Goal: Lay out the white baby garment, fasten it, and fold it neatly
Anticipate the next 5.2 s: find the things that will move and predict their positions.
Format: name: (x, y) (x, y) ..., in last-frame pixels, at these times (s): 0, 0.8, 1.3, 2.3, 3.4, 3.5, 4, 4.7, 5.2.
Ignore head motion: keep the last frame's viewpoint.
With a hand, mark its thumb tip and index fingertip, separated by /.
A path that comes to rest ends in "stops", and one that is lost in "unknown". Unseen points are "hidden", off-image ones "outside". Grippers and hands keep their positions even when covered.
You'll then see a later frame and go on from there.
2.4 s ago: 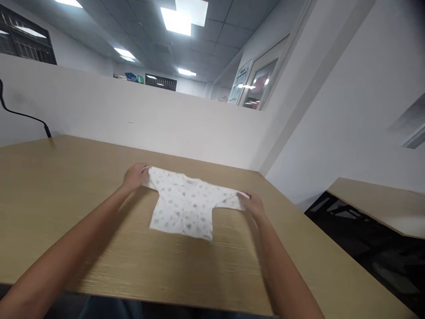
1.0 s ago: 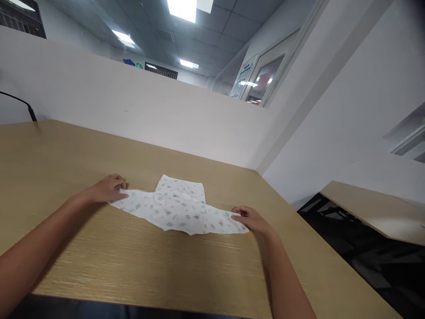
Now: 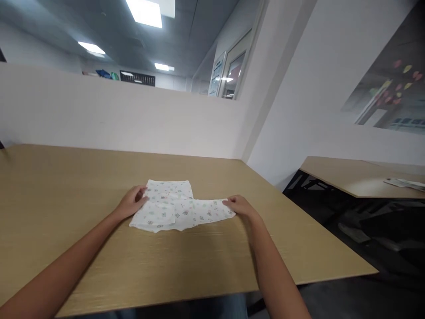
white patterned baby shirt: (170, 206) (166, 204) (165, 206) (170, 218) (165, 232) (165, 233) (164, 221) (171, 206) (171, 206)
left hand: (149, 194)/(148, 187) (153, 200)/(154, 193) (153, 202)/(154, 196) (150, 194)/(148, 194) (151, 225)/(152, 213) (150, 228)/(149, 216) (151, 207)/(150, 207) (159, 211)/(155, 212) (160, 206)/(160, 213)
right hand: (224, 202)/(233, 207) (178, 220)/(176, 216) (176, 226)/(173, 219) (189, 196)/(193, 198) (186, 204)/(187, 206) (184, 207)/(185, 208) (186, 209)/(186, 210) (185, 208)/(188, 211) (182, 207)/(189, 214)

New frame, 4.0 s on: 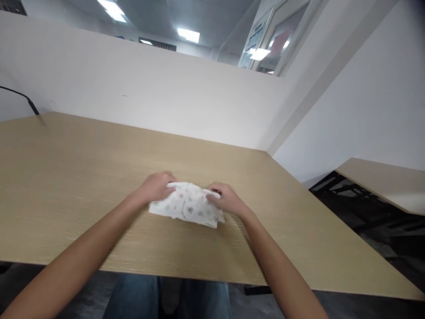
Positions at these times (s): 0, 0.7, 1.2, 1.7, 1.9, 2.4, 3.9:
white patterned baby shirt: (187, 204) (195, 190) stops
left hand: (175, 188)/(174, 188) (183, 193)/(177, 194) (185, 189)/(184, 195) (189, 190)/(183, 199) (189, 190)/(184, 199) (186, 190)/(181, 188) (146, 158)/(147, 166)
right hand: (210, 195)/(210, 196) (210, 194)/(211, 198) (207, 193)/(212, 200) (207, 192)/(213, 203) (207, 192)/(211, 203) (205, 193)/(212, 202) (217, 186)/(226, 194)

